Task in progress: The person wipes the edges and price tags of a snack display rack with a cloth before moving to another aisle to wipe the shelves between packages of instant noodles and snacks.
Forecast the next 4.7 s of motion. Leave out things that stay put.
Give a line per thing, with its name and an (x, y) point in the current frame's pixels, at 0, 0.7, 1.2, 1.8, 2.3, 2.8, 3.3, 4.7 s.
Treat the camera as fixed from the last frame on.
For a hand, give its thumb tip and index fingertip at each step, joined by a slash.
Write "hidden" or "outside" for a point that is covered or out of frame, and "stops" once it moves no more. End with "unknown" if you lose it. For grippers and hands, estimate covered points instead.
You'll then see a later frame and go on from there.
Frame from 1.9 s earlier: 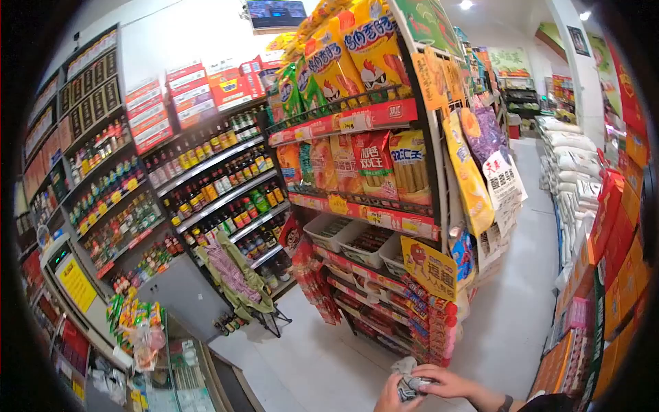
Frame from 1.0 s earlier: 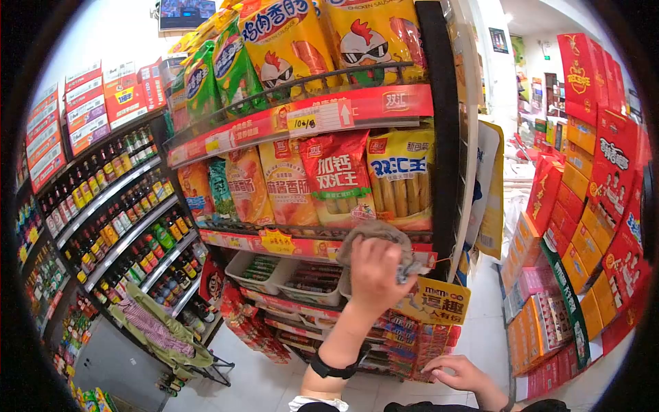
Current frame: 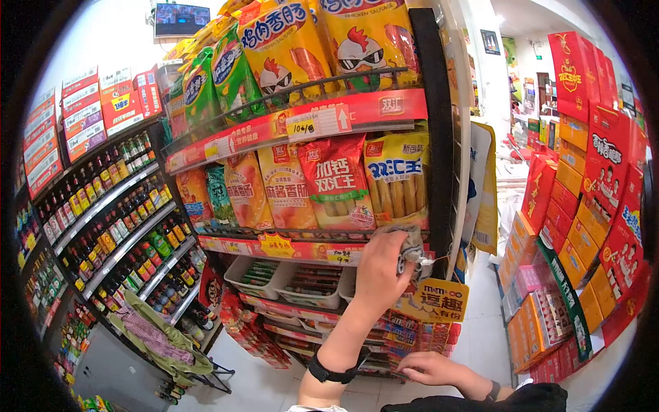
grey cleaning cloth: (406, 250) (414, 227) (438, 232) (447, 127) (428, 42) (442, 15) (446, 43) (454, 72)
left hand: (406, 260)/(402, 235) (410, 236)/(420, 210) (440, 257)/(462, 230) (434, 139)/(454, 108) (423, 42)/(432, 22) (438, 21)/(453, 4) (438, 27)/(442, 9) (447, 78)/(459, 65)
right hand: (406, 373)/(401, 370) (415, 373)/(408, 371) (455, 367)/(447, 366) (540, 169)/(529, 144) (516, 114)/(483, 83) (507, 133)/(480, 95) (499, 143)/(479, 94) (508, 129)/(483, 95)

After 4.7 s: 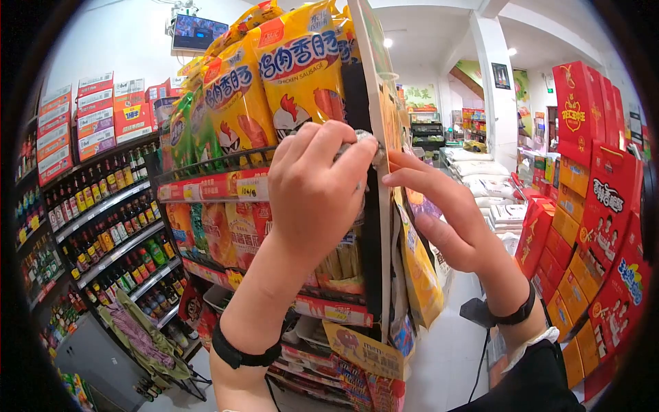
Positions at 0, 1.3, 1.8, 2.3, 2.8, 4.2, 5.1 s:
grey cleaning cloth: (360, 152) (350, 292) (346, 312) (364, 232) (355, 150) (340, 46) (326, 55)
left hand: (354, 159)/(366, 143) (370, 313)/(379, 301) (370, 335)/(379, 325) (360, 231)/(373, 213) (345, 96)/(351, 78) outside outside
right hand: (418, 222)/(394, 179) (413, 229)/(391, 172) (410, 229)/(389, 178) (413, 233)/(393, 174) (415, 236)/(405, 171) (415, 257)/(408, 176) (473, 273)/(460, 218)

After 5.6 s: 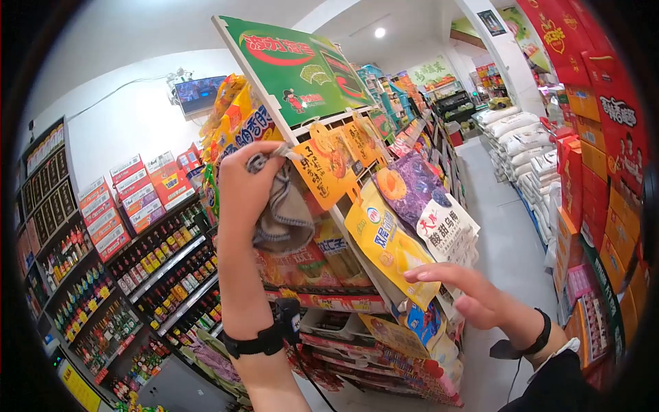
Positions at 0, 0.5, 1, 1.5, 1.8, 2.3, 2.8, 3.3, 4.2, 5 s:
grey cleaning cloth: (282, 206) (399, 366) (477, 361) (537, 294) (523, 222) (431, 104) (357, 101) (365, 97) (371, 80) (384, 101)
left hand: (273, 162)/(275, 149) (362, 350)/(365, 328) (446, 352)/(458, 341) (434, 368)/(444, 363) (395, 352)/(397, 342) (395, 331)/(379, 323) (399, 326)/(382, 319) (400, 327)/(381, 323) (401, 327)/(382, 326) (400, 327)/(381, 330)
right hand: (455, 303)/(421, 276) (486, 345)/(458, 341) (500, 368)/(495, 333) (559, 298)/(549, 267) (540, 217)/(526, 198) (431, 91)/(424, 78) (352, 112)/(340, 107) (355, 111)/(342, 105) (355, 80)/(347, 72) (374, 110)/(366, 105)

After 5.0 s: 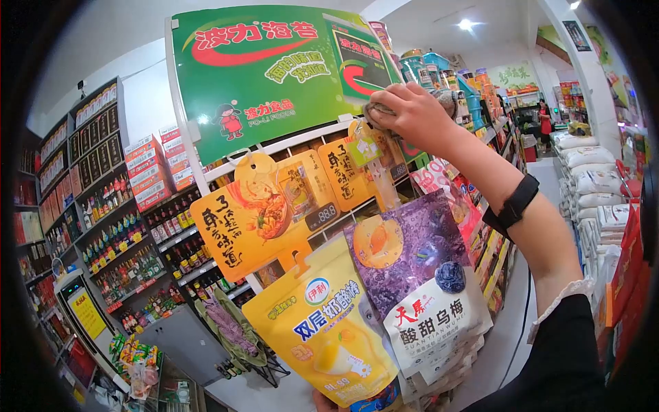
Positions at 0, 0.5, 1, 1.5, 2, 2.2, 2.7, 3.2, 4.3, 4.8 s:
grey cleaning cloth: (407, 108) (429, 93) (441, 123) (442, 132) (471, 153) (495, 327) (443, 404) (472, 389) (465, 400) (465, 394)
strip of purple and white dried plum packets: (422, 294) (422, 294) (422, 294) (422, 294) (422, 294) (422, 294) (422, 294) (423, 294) (434, 283) (439, 280)
left hand: (341, 392)/(325, 383) (343, 393)/(321, 382) (340, 391)/(318, 380) (346, 394)/(321, 381) (342, 393)/(322, 380) (331, 393)/(315, 380) (354, 407)/(317, 397) (413, 411)/(396, 395) (438, 399)/(421, 374) (438, 402)/(429, 375)
right hand: (389, 120)/(376, 113) (426, 87)/(413, 74) (437, 112)/(422, 103) (438, 117)/(427, 110) (486, 149)/(474, 117) (492, 327)/(491, 304) (451, 403)/(428, 376) (481, 378)/(462, 342) (472, 393)/(460, 362) (478, 383)/(466, 358)

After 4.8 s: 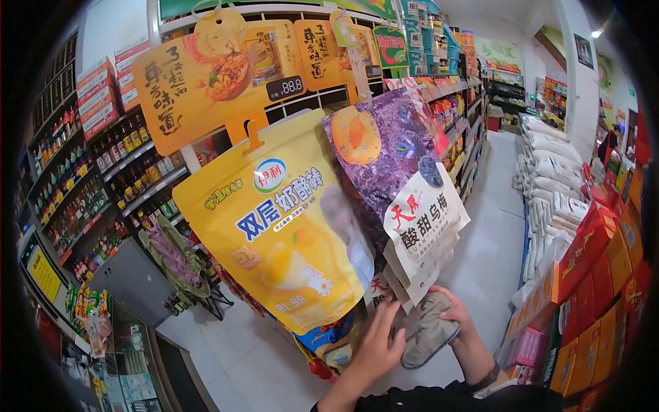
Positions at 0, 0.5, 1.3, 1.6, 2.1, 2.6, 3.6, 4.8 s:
grey cleaning cloth: (427, 330) (435, 332) (433, 342) (438, 331) (410, 352) (430, 335) (404, 352) (431, 348)
strip of purple and white dried plum packets: (404, 196) (400, 203) (392, 208) (389, 205) (366, 206) (366, 200) (367, 201) (387, 203)
left hand: (402, 335)/(392, 302) (382, 328)/(371, 311) (389, 342)/(374, 345) (392, 331)/(382, 332) (385, 327)/(381, 332) (389, 326)/(382, 332) (389, 334)/(383, 334) (397, 342)/(383, 329)
right hand: (441, 318)/(426, 289) (449, 320)/(430, 292) (436, 329)/(421, 312) (449, 316)/(431, 295) (419, 336)/(401, 323) (442, 322)/(428, 304) (411, 337)/(402, 330) (443, 335)/(428, 317)

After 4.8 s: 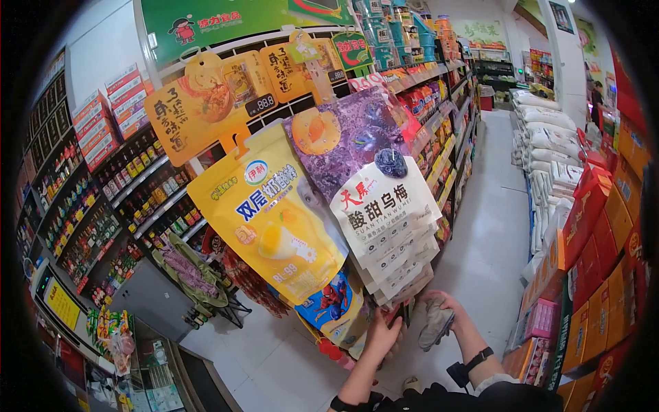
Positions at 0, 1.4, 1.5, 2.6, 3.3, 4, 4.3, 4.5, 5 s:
grey cleaning cloth: (433, 321) (438, 290) (439, 294) (454, 289) (442, 358) (414, 376) (368, 359) (352, 360) (353, 367)
left hand: (399, 317)/(385, 306) (392, 308)/(363, 287) (392, 307)/(364, 288) (401, 293)/(365, 270) (293, 305)/(295, 303) (309, 326)/(295, 323) (309, 328)/(297, 323) (309, 329)/(297, 324) (280, 297)/(260, 283)
right hand: (443, 308)/(427, 292) (446, 281)/(435, 249) (446, 289)/(435, 257) (466, 282)/(449, 232) (452, 351)/(429, 324) (422, 367)/(398, 344) (377, 353)/(356, 326) (363, 354)/(339, 329) (361, 362)/(334, 337)

